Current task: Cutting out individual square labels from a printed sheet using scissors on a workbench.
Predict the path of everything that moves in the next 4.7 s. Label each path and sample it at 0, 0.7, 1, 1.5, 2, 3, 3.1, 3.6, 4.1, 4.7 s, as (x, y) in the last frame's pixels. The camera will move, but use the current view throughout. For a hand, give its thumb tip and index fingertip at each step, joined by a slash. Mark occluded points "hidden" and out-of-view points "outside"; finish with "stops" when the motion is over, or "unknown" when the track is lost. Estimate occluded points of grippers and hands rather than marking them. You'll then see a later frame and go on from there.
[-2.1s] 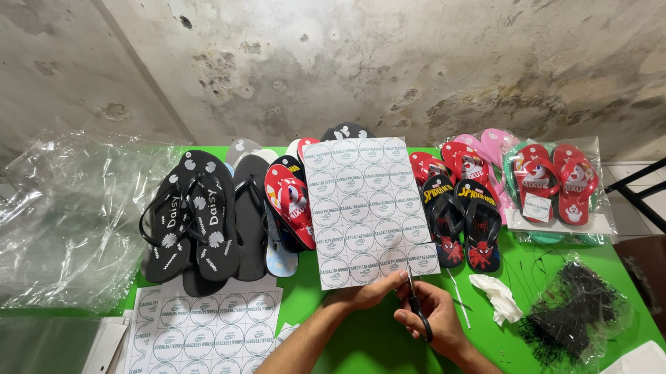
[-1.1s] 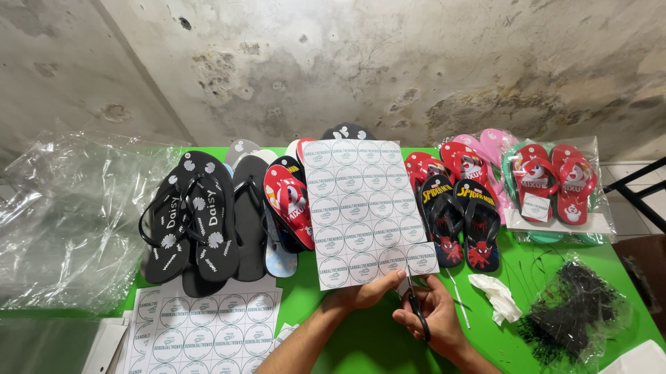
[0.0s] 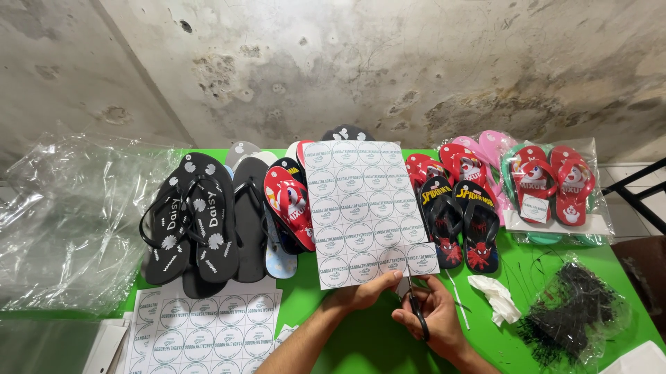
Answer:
left hand: (399, 273)/(391, 288) (401, 275)/(391, 290) (401, 276)/(389, 291) (395, 269)/(398, 262) (399, 267)/(394, 280) stops

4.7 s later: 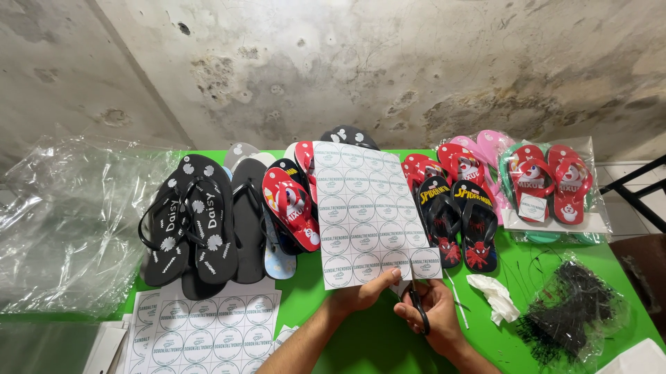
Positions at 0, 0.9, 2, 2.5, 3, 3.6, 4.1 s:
right hand: (395, 307)/(401, 285) (393, 306)/(401, 280) (391, 304)/(410, 305) (391, 305)/(410, 305) (392, 301)/(411, 314) stops

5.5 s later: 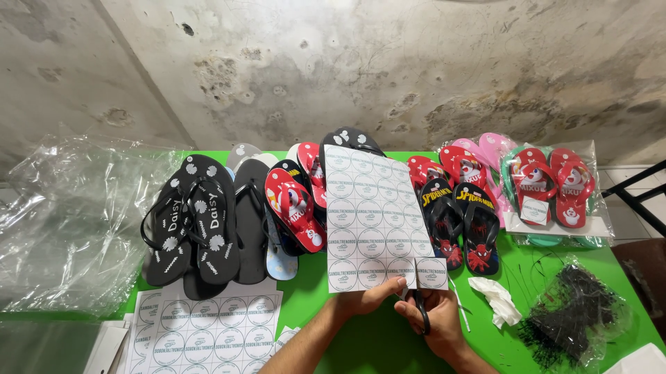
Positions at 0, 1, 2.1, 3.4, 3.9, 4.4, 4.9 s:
printed label sheet: (377, 220) (376, 220) (371, 214) (366, 209) (380, 217) (394, 216) (391, 215)
black-handled scissors: (418, 300) (417, 301) (420, 299) (430, 303) (444, 285) (461, 274) (459, 274)
small square label: hidden hidden (419, 276) (381, 336) stops
left hand: (403, 280)/(403, 299) (406, 276)/(407, 298) (400, 273)/(407, 261) (394, 268)/(396, 254) (412, 282)/(415, 286) (369, 275)/(409, 258) (386, 262)/(396, 249)
right hand: (395, 304)/(412, 315) (395, 306)/(411, 314) (397, 304)/(406, 288) (406, 316)/(407, 279) (418, 286)/(431, 270) (435, 275)/(448, 260) (433, 276)/(444, 259)

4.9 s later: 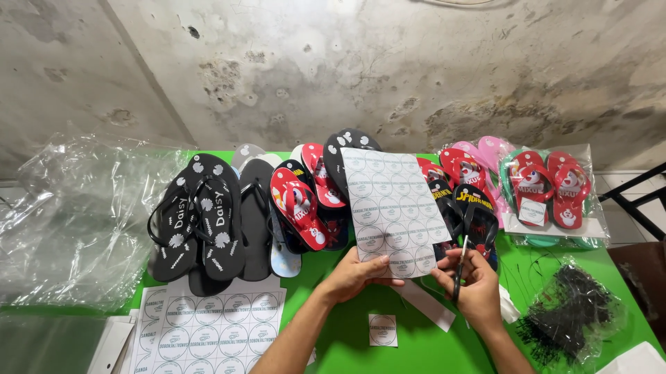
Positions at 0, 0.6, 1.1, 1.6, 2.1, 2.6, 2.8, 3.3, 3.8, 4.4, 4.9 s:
printed label sheet: (393, 214) (396, 213) (384, 204) (357, 192) (346, 199) (356, 202) (352, 204) (358, 208) (362, 214) stops
black-handled scissors: (459, 272) (440, 300) (426, 310) (412, 299) (404, 294) (397, 304) (395, 304) (394, 311) (395, 304) stops
left hand: (388, 259)/(398, 247) (391, 262)/(396, 253) (387, 247)/(389, 234) (355, 251)/(352, 231) (348, 260)/(342, 254) (363, 263)/(355, 262) (365, 264)/(363, 262) (373, 270)/(375, 276) (380, 273)/(376, 273) stops
right hand: (433, 274)/(445, 257) (429, 312)/(425, 301) (421, 335)/(422, 319) (395, 317)/(400, 306) (398, 311)/(393, 303) (381, 322)/(380, 308) (377, 321)/(379, 309) (377, 327)/(377, 309) (379, 319)/(379, 307) stops

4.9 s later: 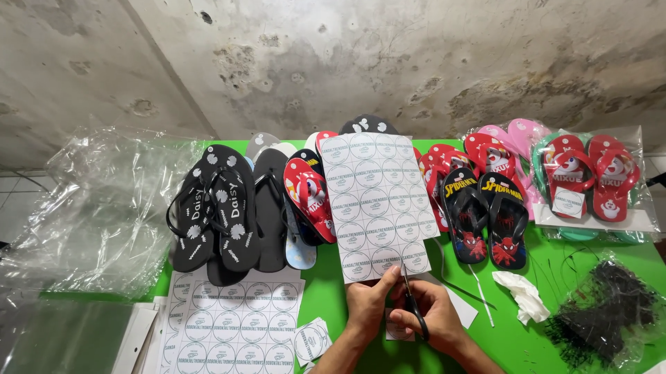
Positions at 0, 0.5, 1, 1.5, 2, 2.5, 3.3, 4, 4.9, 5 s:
left hand: (396, 268)/(392, 266) (397, 269)/(392, 265) (395, 268)/(386, 259) (395, 267)/(386, 255) (395, 267)/(389, 262) (395, 267)/(390, 259) stops
right hand: (391, 314)/(397, 304) (392, 314)/(396, 303) (391, 315)/(397, 302) (391, 314)/(399, 278) (388, 314)/(408, 295) (388, 313)/(404, 293) (390, 308)/(401, 297) (390, 312)/(401, 303) (390, 315)/(400, 295) (391, 314)/(398, 285)

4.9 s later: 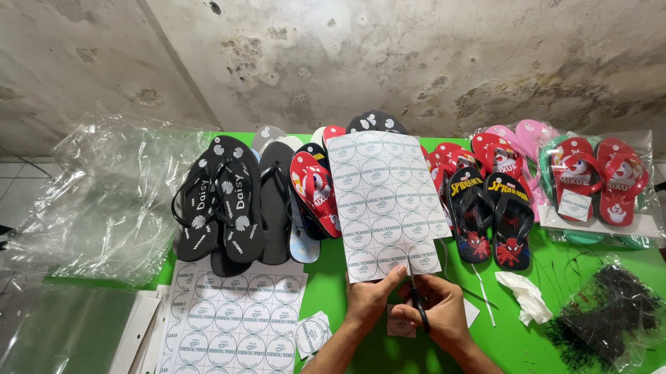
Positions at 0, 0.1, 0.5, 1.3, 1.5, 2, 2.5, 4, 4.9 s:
left hand: (402, 267)/(393, 249) (404, 268)/(396, 252) (408, 271)/(399, 253) (408, 271)/(398, 253) (409, 271)/(399, 253) (412, 275)/(403, 257) (410, 273)/(402, 255) (410, 273)/(403, 255) (358, 250)/(360, 237)
right hand: (392, 311)/(402, 292) (394, 310)/(400, 282) (397, 305)/(404, 274) (397, 304)/(405, 279) (397, 305)/(405, 281) (399, 302)/(408, 291) (398, 302)/(407, 290) (399, 302)/(408, 288) (401, 314)/(401, 286)

